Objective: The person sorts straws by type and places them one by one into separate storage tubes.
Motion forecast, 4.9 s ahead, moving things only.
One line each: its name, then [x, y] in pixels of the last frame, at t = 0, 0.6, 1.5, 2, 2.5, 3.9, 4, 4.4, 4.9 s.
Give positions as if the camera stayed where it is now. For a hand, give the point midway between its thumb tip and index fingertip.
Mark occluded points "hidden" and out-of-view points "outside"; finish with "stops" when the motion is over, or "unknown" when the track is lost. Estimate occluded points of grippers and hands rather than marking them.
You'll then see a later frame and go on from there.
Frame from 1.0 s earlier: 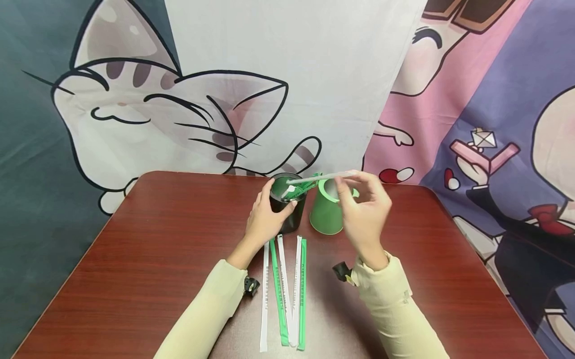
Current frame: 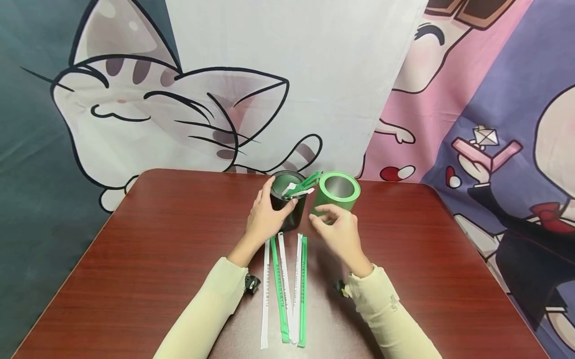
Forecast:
green paper-wrapped straw: [304, 291] [304, 291] [303, 292] [321, 291] [322, 278] [363, 192] [361, 190] [350, 187] [320, 198]
right hand: [312, 215] [306, 233] [302, 250] [305, 253] [311, 239] [390, 190] [388, 189] [374, 186] [331, 197]

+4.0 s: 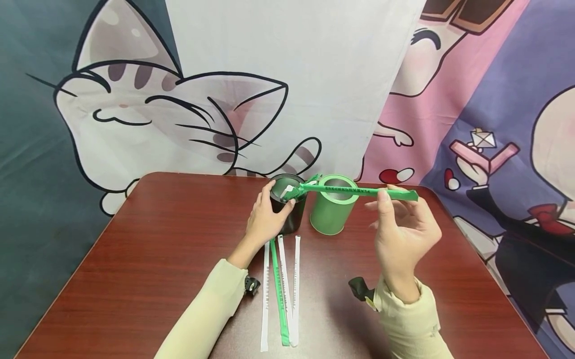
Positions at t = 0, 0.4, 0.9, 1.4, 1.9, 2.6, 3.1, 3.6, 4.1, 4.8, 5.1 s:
green paper-wrapped straw: [358, 191] [348, 189] [318, 200] [303, 192] stops
white paper-wrapped straw: [296, 291] [296, 291] [296, 291] [296, 291] [296, 291] [296, 291] [296, 291] [296, 291] [296, 290] [309, 292] [317, 291]
right hand: [385, 190] [372, 187] [329, 199] [318, 208] [304, 223] [300, 239] [296, 250] [294, 254] [294, 255] [300, 254] [302, 254]

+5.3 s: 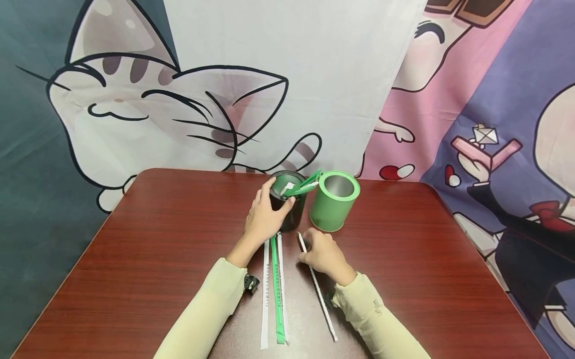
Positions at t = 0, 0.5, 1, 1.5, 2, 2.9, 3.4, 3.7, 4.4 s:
white paper-wrapped straw: [317, 287] [320, 260] [335, 218] [352, 190] [374, 186] [305, 187] stops
right hand: [302, 249] [314, 228] [347, 201] [374, 190] [397, 190] [329, 191] [305, 219] [295, 230] [280, 250]

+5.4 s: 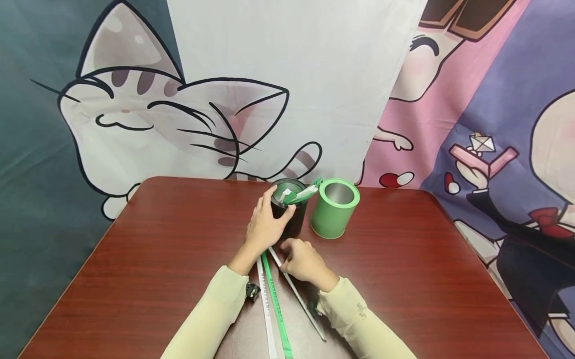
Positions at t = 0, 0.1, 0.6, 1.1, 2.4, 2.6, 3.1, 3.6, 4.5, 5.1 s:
white paper-wrapped straw: [296, 293] [299, 292] [316, 277] [305, 265] [350, 169] [349, 167] [346, 152] [314, 179] stops
right hand: [283, 257] [285, 255] [305, 250] [316, 240] [372, 159] [373, 158] [366, 147] [340, 147] [308, 218] [273, 272]

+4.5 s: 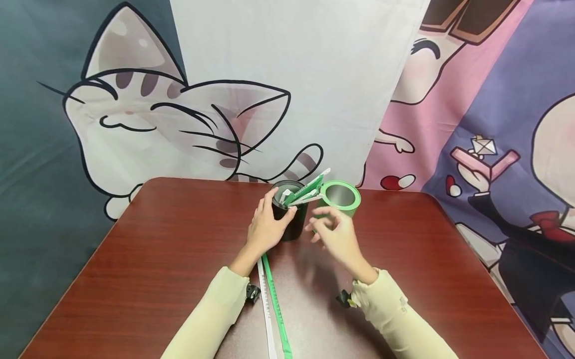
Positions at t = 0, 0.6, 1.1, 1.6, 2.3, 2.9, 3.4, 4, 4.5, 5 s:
green paper-wrapped straw: [277, 305] [277, 305] [278, 306] [286, 301] [292, 303] [313, 306] [318, 296] stops
left hand: [286, 196] [287, 196] [287, 197] [287, 197] [280, 198] [298, 226] [297, 245] stops
right hand: [309, 219] [274, 273] [272, 287] [274, 288] [281, 291] [300, 288] [310, 280] [315, 272] [337, 228] [354, 195]

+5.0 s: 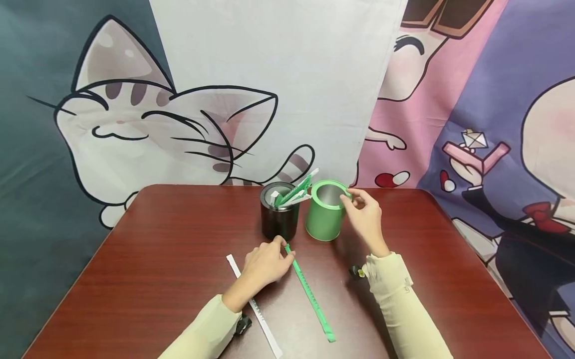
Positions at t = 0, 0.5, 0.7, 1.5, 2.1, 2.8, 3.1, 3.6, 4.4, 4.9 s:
green paper-wrapped straw: [310, 292] [309, 292] [310, 293] [286, 298] [295, 271] [301, 206] [305, 193] [310, 194] [325, 204] [325, 204]
left hand: [288, 250] [290, 254] [291, 258] [290, 265] [304, 243] [297, 202] [301, 190] [311, 191] [285, 215] [247, 226]

